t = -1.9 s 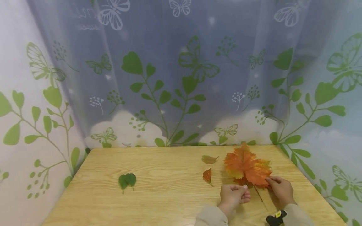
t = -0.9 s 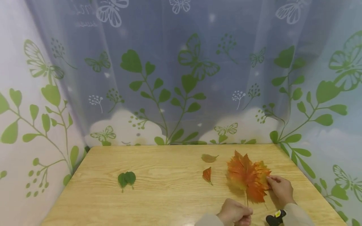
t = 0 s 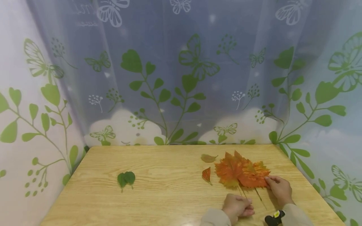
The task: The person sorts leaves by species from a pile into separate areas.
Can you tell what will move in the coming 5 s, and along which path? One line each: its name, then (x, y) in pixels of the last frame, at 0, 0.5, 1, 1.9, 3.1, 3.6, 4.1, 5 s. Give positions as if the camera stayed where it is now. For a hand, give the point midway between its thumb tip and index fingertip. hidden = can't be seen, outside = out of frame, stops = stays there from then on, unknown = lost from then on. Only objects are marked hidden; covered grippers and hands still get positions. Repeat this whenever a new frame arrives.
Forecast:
left hand: (249, 199) (251, 209) (253, 211) (253, 212) (205, 167) (205, 169) (206, 170) (206, 173)

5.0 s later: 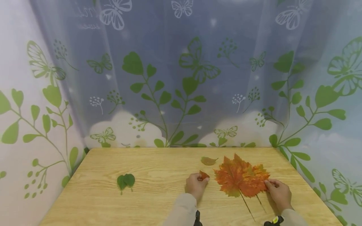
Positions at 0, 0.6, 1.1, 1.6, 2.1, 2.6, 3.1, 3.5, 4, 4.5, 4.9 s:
small orange leaf with tan underside: (208, 161) (208, 161) (208, 161) (208, 161) (208, 161) (208, 161) (208, 161) (208, 161) (209, 161) (210, 153) (214, 146)
right hand: (262, 177) (262, 177) (264, 176) (254, 164) (224, 155) (215, 156) (213, 157) (215, 158) (216, 159) (216, 154) (219, 149)

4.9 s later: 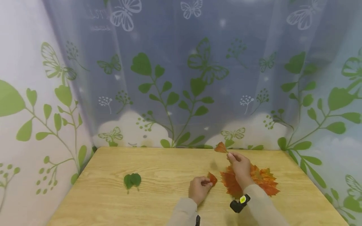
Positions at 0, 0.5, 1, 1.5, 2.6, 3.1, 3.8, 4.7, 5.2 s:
small red-orange leaf: (212, 178) (213, 179) (212, 179) (212, 179) (212, 178) (209, 174) (206, 168) (203, 191) (209, 200)
small orange leaf with tan underside: (221, 148) (223, 154) (224, 174) (220, 204) (216, 200) (216, 200) (214, 197) stops
left hand: (211, 179) (210, 179) (210, 179) (210, 179) (210, 178) (208, 174) (203, 172) (203, 194) (210, 202)
right hand: (226, 151) (228, 160) (232, 178) (229, 201) (222, 205) stops

